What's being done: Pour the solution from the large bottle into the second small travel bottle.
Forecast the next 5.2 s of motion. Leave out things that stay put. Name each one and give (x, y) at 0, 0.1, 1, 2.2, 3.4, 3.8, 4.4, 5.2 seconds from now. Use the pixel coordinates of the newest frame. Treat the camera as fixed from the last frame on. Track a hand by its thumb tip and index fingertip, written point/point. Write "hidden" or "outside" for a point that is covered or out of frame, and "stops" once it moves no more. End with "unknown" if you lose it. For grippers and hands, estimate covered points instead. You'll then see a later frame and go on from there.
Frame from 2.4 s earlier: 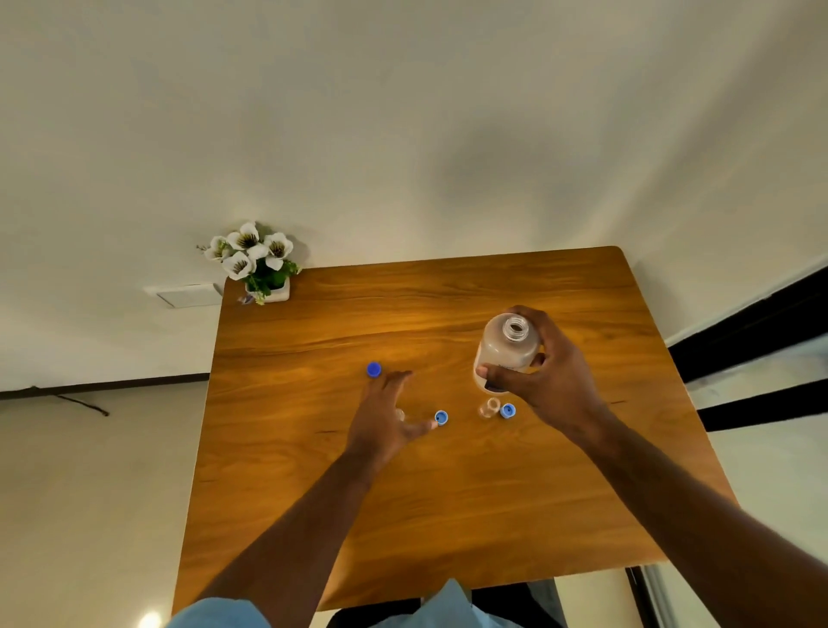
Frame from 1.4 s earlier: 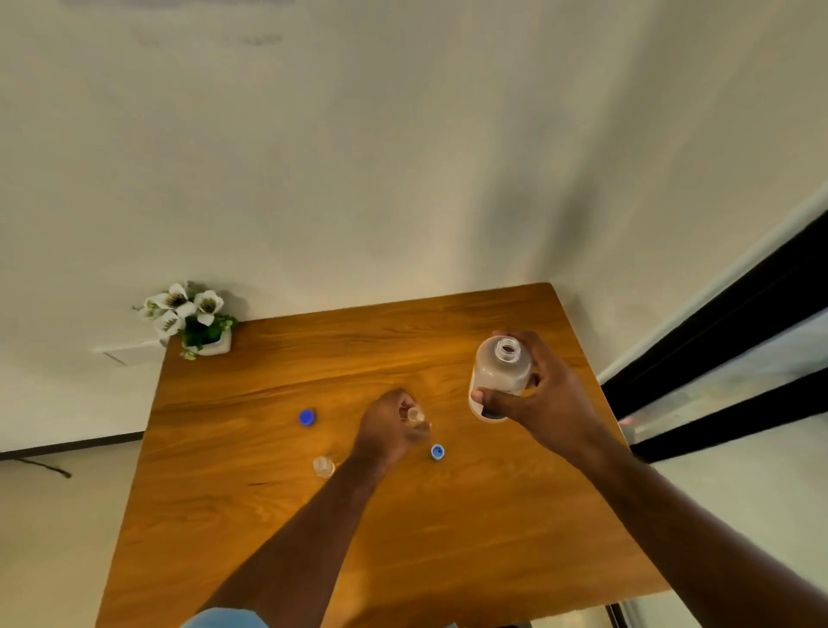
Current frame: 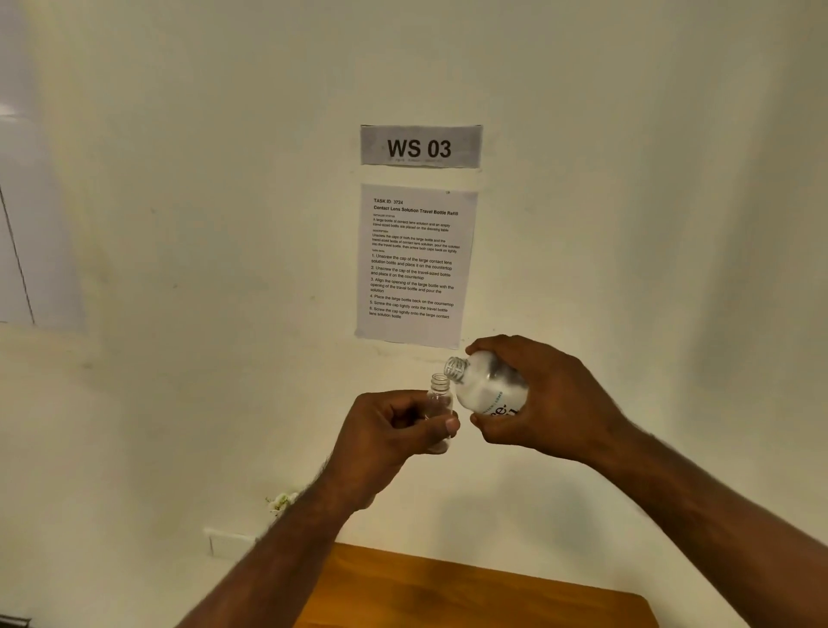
small clear travel bottle: (439, 412) (437, 415) (426, 431) (436, 428) (435, 431) (430, 432) stops
left hand: (453, 420)/(450, 402) (451, 422)/(449, 404) (442, 433)/(445, 416) (447, 429)/(450, 414) (445, 433)/(447, 420) (440, 433)/(443, 422) (438, 432)/(441, 417) (440, 431)/(442, 414)
right hand: (474, 427)/(473, 350) (478, 428)/(472, 351) (485, 429)/(460, 360) (493, 418)/(463, 352) (493, 415)/(458, 350) stops

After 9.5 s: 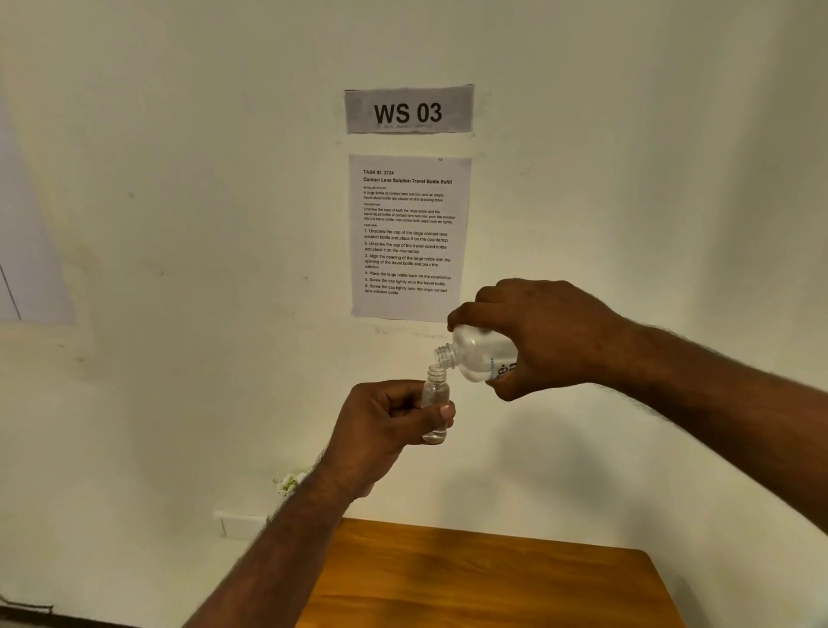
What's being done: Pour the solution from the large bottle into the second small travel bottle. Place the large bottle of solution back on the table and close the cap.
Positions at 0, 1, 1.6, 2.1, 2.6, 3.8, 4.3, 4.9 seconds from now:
large clear solution bottle: (483, 352) (487, 356) (487, 379) (512, 503) (532, 580) (473, 559) stops
small clear travel bottle: (435, 404) (439, 408) (437, 418) (459, 518) outside outside outside outside
left hand: (445, 406)/(448, 390) (449, 409)/(452, 394) (449, 421)/(452, 405) (472, 532)/(463, 506) outside outside outside outside
right hand: (491, 385)/(453, 323) (496, 389)/(456, 327) (484, 418)/(467, 352) (486, 517)/(500, 456) (518, 619)/(536, 568) (459, 605)/(471, 554) (463, 596)/(494, 548) outside

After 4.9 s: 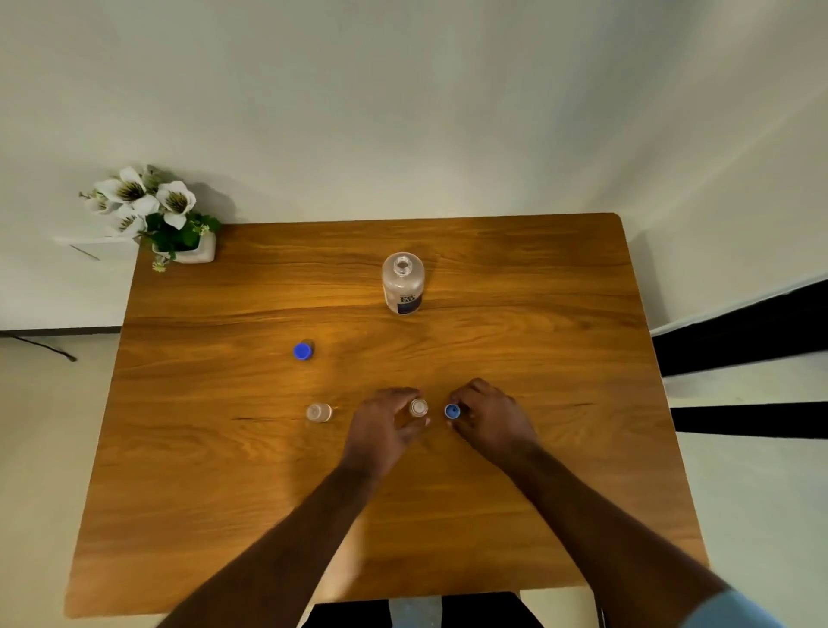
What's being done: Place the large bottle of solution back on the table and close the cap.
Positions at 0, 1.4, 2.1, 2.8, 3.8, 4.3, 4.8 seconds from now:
small clear travel bottle: (418, 408) hidden hidden hidden (451, 187) (533, 233) (527, 236)
small light blue cap: (452, 410) hidden hidden hidden (473, 128) (541, 216) (534, 221)

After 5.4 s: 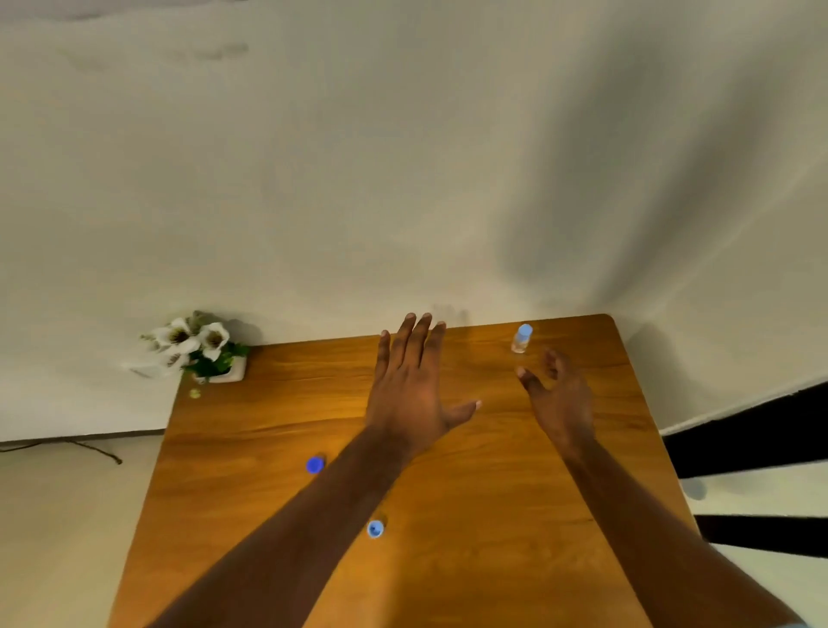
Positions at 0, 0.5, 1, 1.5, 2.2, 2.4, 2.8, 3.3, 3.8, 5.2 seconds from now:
small clear travel bottle: (323, 534) (323, 534) (323, 534) (313, 503) (236, 340) (234, 325) (226, 339) (193, 306) (17, 161) (466, 365)
small light blue cap: (375, 528) (375, 528) (374, 529) (355, 530) (197, 250) (164, 202) (151, 211) (74, 154) hidden (478, 336)
left hand: (481, 395)/(438, 317) (321, 517)/(288, 437) (332, 559)/(323, 500) (322, 520)/(320, 491) (281, 347)/(251, 308) (279, 323)/(248, 272) (270, 334)/(246, 280) (225, 299)/(219, 233) unknown
right hand: (520, 369)/(546, 348) (372, 522)/(391, 493) (363, 538)/(371, 512) (347, 547)/(346, 521) (210, 248)/(127, 224) (186, 191)/(64, 170) (44, 233)/(110, 156) (71, 177)/outside unknown

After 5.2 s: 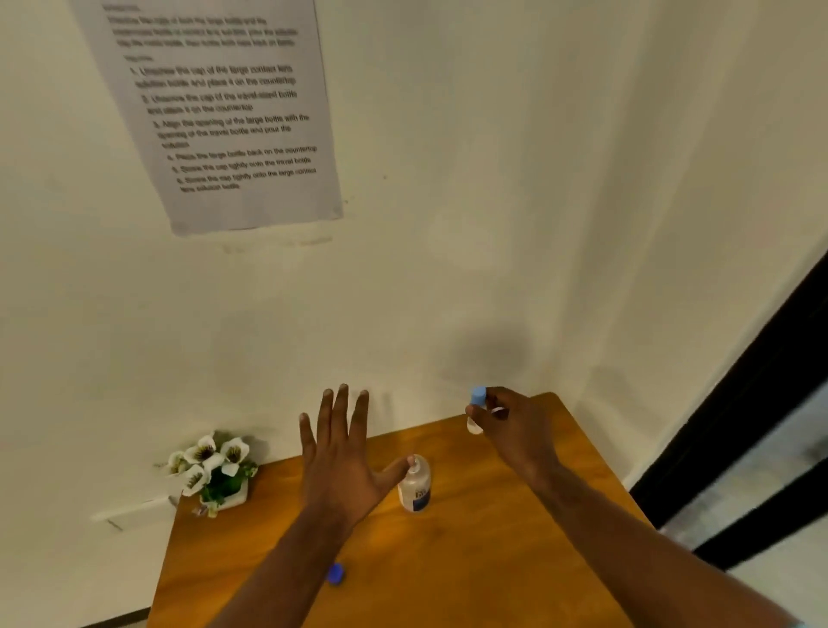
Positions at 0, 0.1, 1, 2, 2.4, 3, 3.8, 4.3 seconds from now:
large clear solution bottle: (414, 484) (414, 484) (414, 484) (292, 531) (243, 594) (306, 450) (398, 339) (371, 300)
small light blue cap: (479, 396) (477, 400) (471, 414) (470, 416) (470, 416) (470, 416) (470, 416) hidden
dark blue cap: (335, 574) (335, 574) (335, 574) (335, 574) (329, 580) (350, 395) (391, 251) (357, 183)
left hand: (412, 452)/(361, 390) (416, 451)/(368, 393) (427, 477)/(383, 426) (318, 551)/(295, 510) (273, 614)/(245, 566) (344, 465)/(312, 411) (440, 320)/(395, 283) (402, 267)/(367, 235)
right hand: (470, 405)/(477, 393) (469, 407)/(476, 398) (471, 428)/(477, 413) (352, 551)/(357, 517) (322, 582)/(319, 560) (341, 417)/(341, 384) (355, 257)/(410, 228) (341, 193)/(356, 170)

